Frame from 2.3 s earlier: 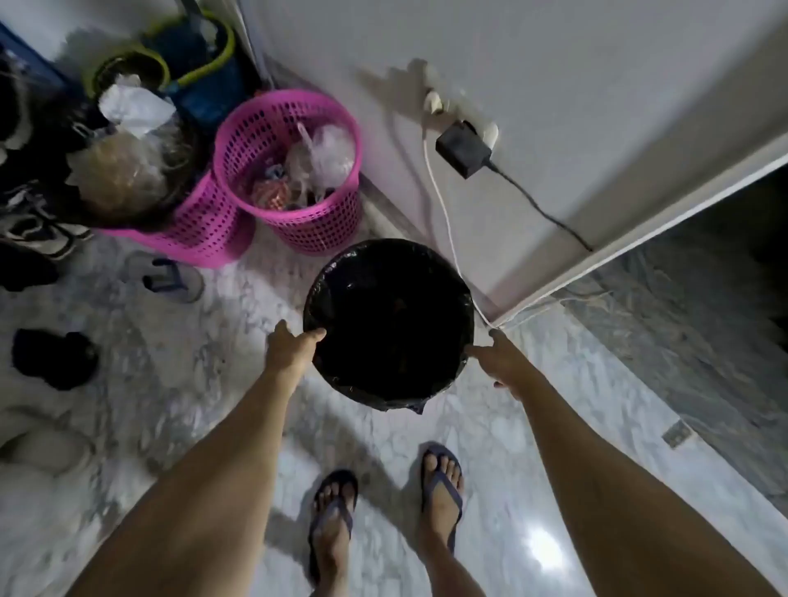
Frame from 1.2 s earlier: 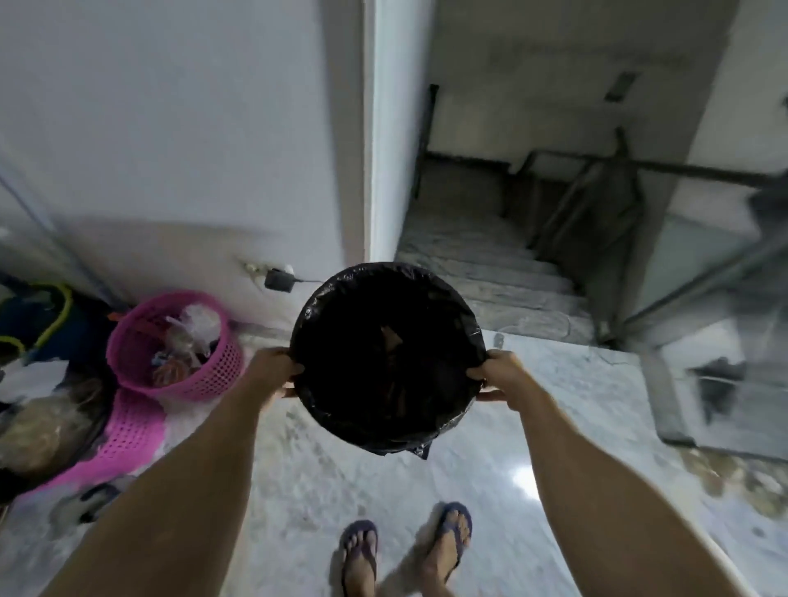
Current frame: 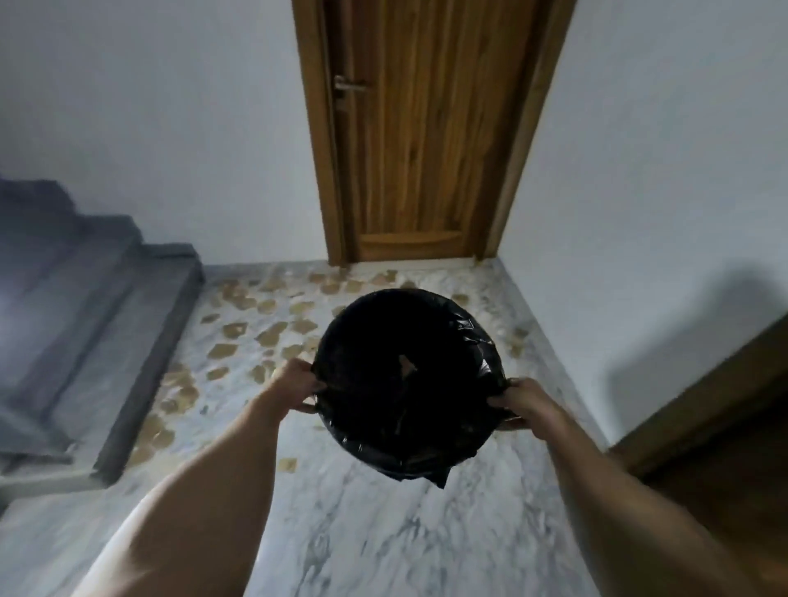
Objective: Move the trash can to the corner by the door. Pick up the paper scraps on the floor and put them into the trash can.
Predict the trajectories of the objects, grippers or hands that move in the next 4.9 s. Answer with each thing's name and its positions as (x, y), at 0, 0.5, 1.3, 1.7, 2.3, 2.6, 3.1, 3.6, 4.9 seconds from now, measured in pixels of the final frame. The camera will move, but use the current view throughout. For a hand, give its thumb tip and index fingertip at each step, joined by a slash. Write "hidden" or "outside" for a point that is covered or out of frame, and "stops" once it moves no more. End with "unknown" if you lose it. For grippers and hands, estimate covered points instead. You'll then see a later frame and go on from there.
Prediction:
pink trash can with black liner: (409, 383) (559, 421) (559, 477) (562, 475) (547, 463) stops
bunch of plain brown cardboard scraps: hidden hidden (478, 401) (478, 401) (478, 401) (478, 401) (475, 408) (457, 414) (428, 405)
bunch of cardboard scraps with PICO print: hidden hidden (510, 414) (510, 414) (510, 414) (506, 414) (514, 420) (490, 429) (464, 420)
left hand: (317, 389)/(324, 383) (510, 371)/(514, 369) (526, 422)/(530, 421) (534, 421)/(535, 421) (483, 405)/(478, 401) (476, 405)/(474, 393) (471, 402)/(470, 397) (456, 412)/(455, 411) (430, 396)/(421, 395)
right hand: (494, 406)/(489, 398) (638, 445)/(640, 436) (608, 502)/(608, 501) (612, 498)/(611, 492) (508, 405)/(514, 397) (501, 417)/(505, 417) (507, 417)/(512, 419) (484, 433)/(494, 430) (457, 424)/(468, 416)

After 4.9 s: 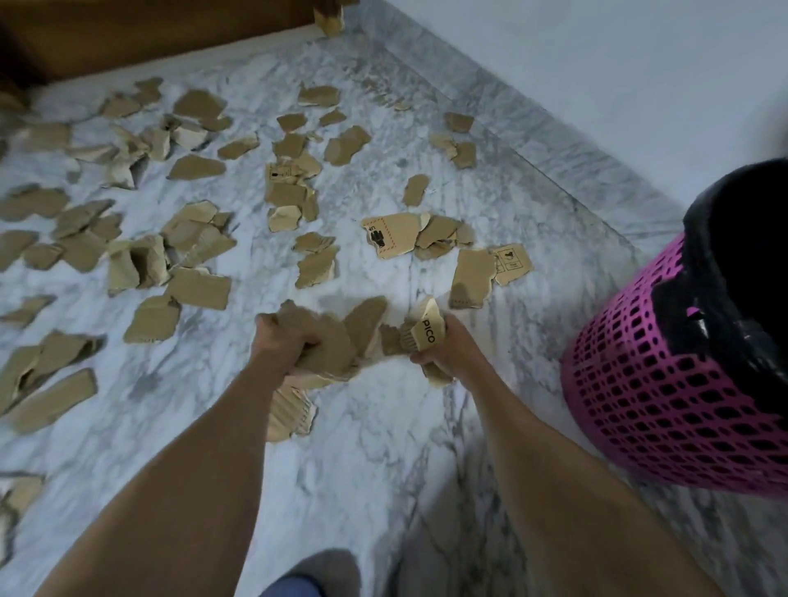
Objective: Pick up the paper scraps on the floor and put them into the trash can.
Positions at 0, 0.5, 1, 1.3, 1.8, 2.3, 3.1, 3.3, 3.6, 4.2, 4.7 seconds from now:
bunch of plain brown cardboard scraps: (318, 345) (304, 409) (288, 371) (281, 350) (290, 344) (336, 299) (363, 276) (388, 253) (405, 252) (412, 215) (425, 243)
bunch of cardboard scraps with PICO print: (420, 337) (375, 336) (386, 335) (383, 330) (369, 339) (390, 330) (460, 281) (472, 279) (474, 285) (495, 269) (519, 236)
left hand: (312, 320)/(290, 327) (290, 417)/(260, 403) (286, 386)/(255, 360) (286, 359)/(253, 329) (291, 352)/(281, 334) (336, 303)/(333, 259) (364, 280)/(350, 275) (402, 245)/(365, 231) (409, 245)/(392, 230) (424, 214)/(419, 204) (436, 246)/(426, 223)
right hand: (411, 362)/(428, 327) (382, 372)/(396, 338) (392, 366)/(403, 341) (384, 353)/(381, 325) (369, 352)/(376, 317) (378, 344)/(398, 328) (430, 274)/(457, 274) (456, 271)/(501, 266) (459, 287)/(497, 269) (484, 283)/(508, 250) (500, 232)/(510, 223)

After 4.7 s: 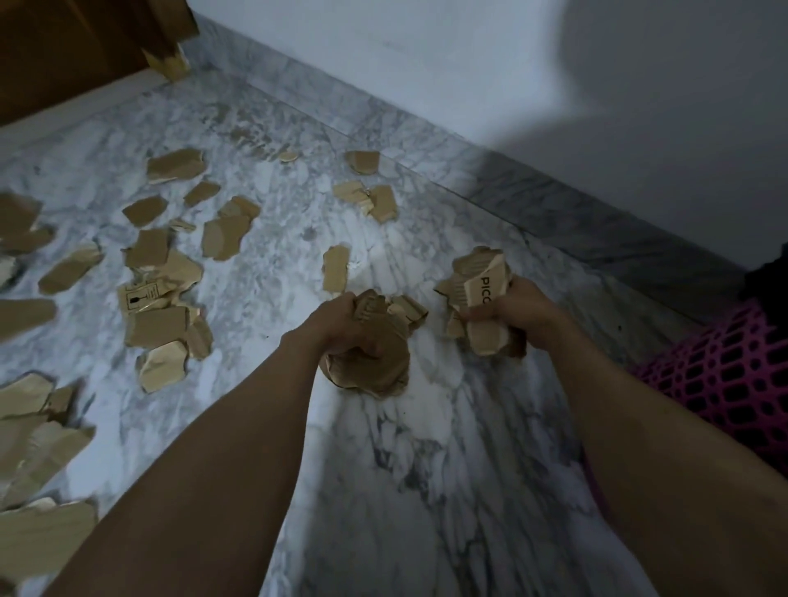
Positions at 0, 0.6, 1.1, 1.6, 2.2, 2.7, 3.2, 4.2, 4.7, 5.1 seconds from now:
bunch of plain brown cardboard scraps: (368, 348) (243, 452) (256, 457) (214, 398) (197, 357) (216, 353) (261, 274) (259, 242) (257, 230) (261, 227)
bunch of cardboard scraps with PICO print: (480, 302) (382, 337) (401, 296) (377, 343) (341, 316) (302, 282) (298, 230) (375, 212) (364, 168) (356, 178)
left hand: (385, 354)/(362, 317) (257, 455)/(246, 435) (263, 451)/(251, 435) (231, 390)/(229, 369) (196, 345)/(202, 328) (216, 329)/(209, 338) (282, 260)/(274, 266) (261, 225)/(246, 238) (264, 217)/(218, 212) (266, 216)/(260, 219)
right hand: (461, 316)/(468, 295) (386, 348)/(394, 312) (378, 312)/(397, 289) (371, 346)/(399, 313) (325, 326)/(343, 304) (296, 259)/(314, 267) (300, 209)/(314, 218) (367, 216)/(380, 200) (357, 177)/(364, 165) (339, 182)/(370, 148)

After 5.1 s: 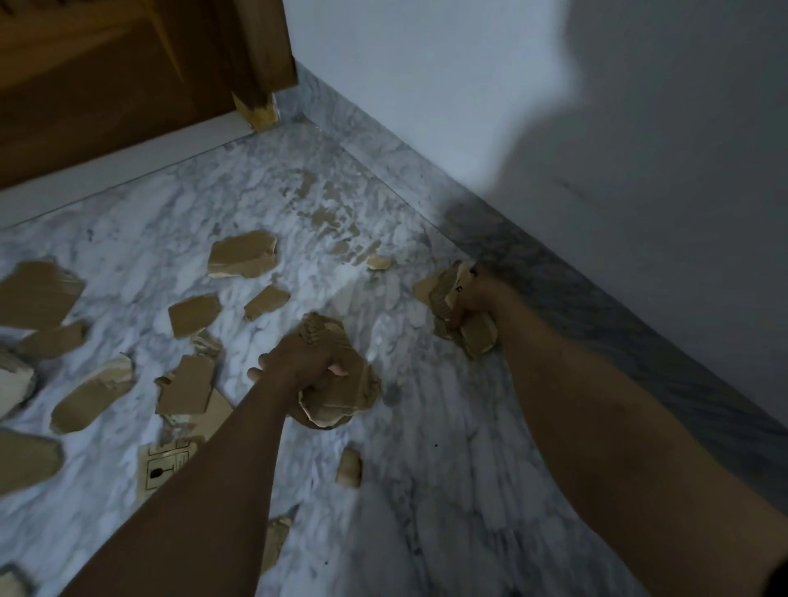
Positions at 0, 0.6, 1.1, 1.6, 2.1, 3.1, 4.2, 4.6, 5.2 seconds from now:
bunch of plain brown cardboard scraps: (331, 375) (305, 404) (208, 549) (146, 574) outside (107, 520) (222, 396) (205, 417) (176, 413)
bunch of cardboard scraps with PICO print: (458, 310) (438, 372) (328, 484) (303, 457) (251, 560) (261, 404) (321, 315) (314, 345) (270, 322)
left hand: (341, 363)/(332, 359) (317, 395)/(307, 371) (220, 516)/(201, 485) (160, 558)/(155, 560) (114, 580)/(119, 577) (127, 508)/(136, 483) (218, 369)/(225, 380) (207, 387)/(199, 384) (187, 383)/(169, 385)
right hand: (438, 320)/(481, 269) (418, 393)/(430, 356) (332, 480)/(344, 438) (281, 489)/(300, 437) (260, 596)/(259, 519) (237, 432)/(266, 398) (313, 336)/(325, 309) (315, 363)/(320, 311) (271, 342)/(268, 287)

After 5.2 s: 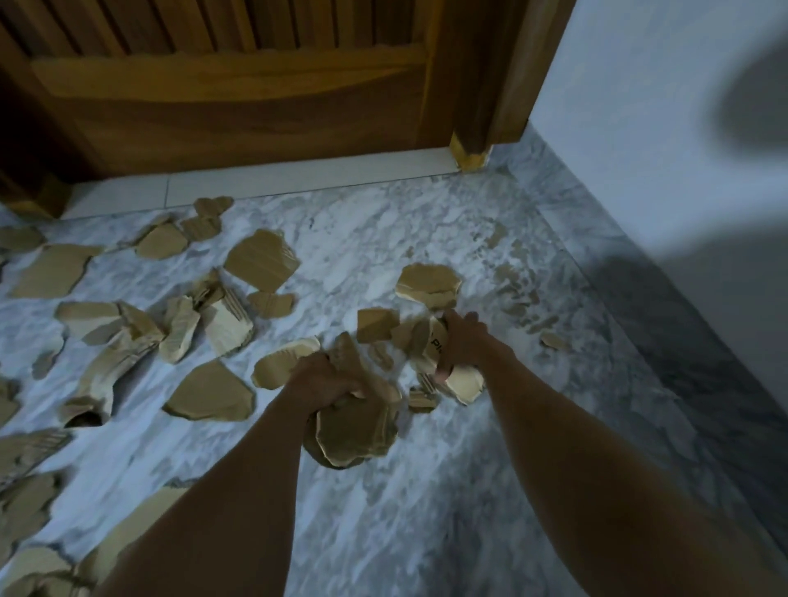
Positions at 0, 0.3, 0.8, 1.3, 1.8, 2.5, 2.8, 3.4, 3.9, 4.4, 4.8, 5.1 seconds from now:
bunch of plain brown cardboard scraps: (352, 414) (353, 404) (327, 380) (319, 363) (314, 377) (341, 359) (358, 363) (428, 378) (346, 378) (247, 404) stops
bunch of cardboard scraps with PICO print: (441, 359) (443, 334) (420, 397) (389, 358) (381, 343) (425, 295) (431, 300) (542, 351) (456, 340) (424, 342) (332, 304) (264, 267)
left hand: (376, 395)/(347, 382) (373, 386)/(357, 376) (336, 346)/(304, 344) (336, 353)/(311, 337) (331, 370)/(315, 354) (361, 348)/(353, 336) (379, 348)/(364, 339) (444, 361)/(434, 351) (358, 354)/(343, 345) (250, 373)/(207, 382) (233, 377)/(207, 390) (223, 376)/(187, 389)
right hand: (440, 381)/(445, 325) (439, 357)/(442, 316) (412, 420)/(416, 379) (372, 357)/(389, 342) (375, 367)/(386, 307) (420, 314)/(441, 259) (423, 316)/(446, 278) (533, 367)/(550, 331) (441, 360)/(445, 319) (410, 359)/(430, 332) (308, 326)/(329, 297) (235, 291)/(264, 259)

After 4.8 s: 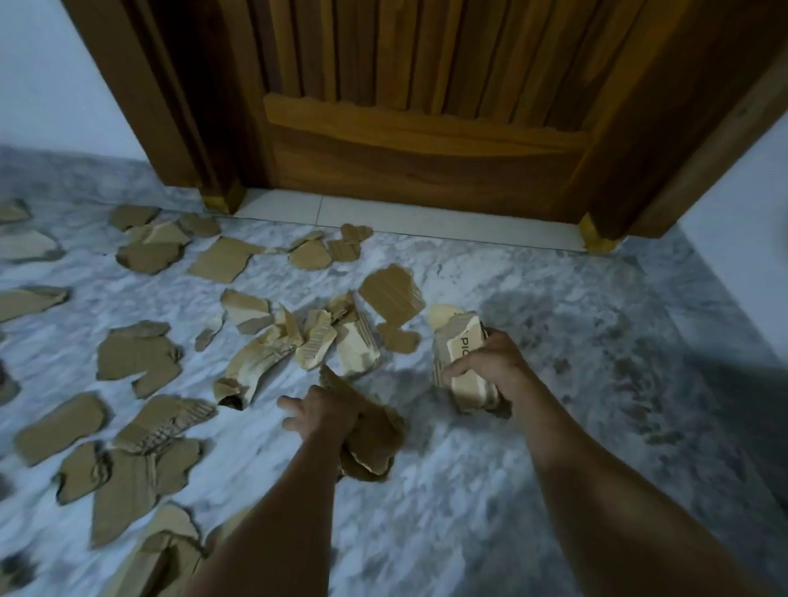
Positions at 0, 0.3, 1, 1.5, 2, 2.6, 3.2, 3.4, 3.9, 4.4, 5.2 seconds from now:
bunch of plain brown cardboard scraps: (366, 432) (366, 434) (348, 426) (281, 563) outside outside outside outside outside outside outside
bunch of cardboard scraps with PICO print: (467, 359) (418, 311) (381, 288) (396, 276) (271, 553) (274, 485) outside outside (316, 589) outside outside
left hand: (359, 400)/(331, 404) (353, 398)/(317, 400) (335, 393)/(316, 410) (256, 542)/(244, 558) outside outside outside outside outside outside outside
right hand: (443, 376)/(461, 351) (392, 327)/(415, 302) (375, 300)/(399, 272) (384, 264)/(416, 257) (285, 596)/(262, 480) (282, 524)/(267, 474) outside outside outside/(287, 553) outside outside/(109, 556)

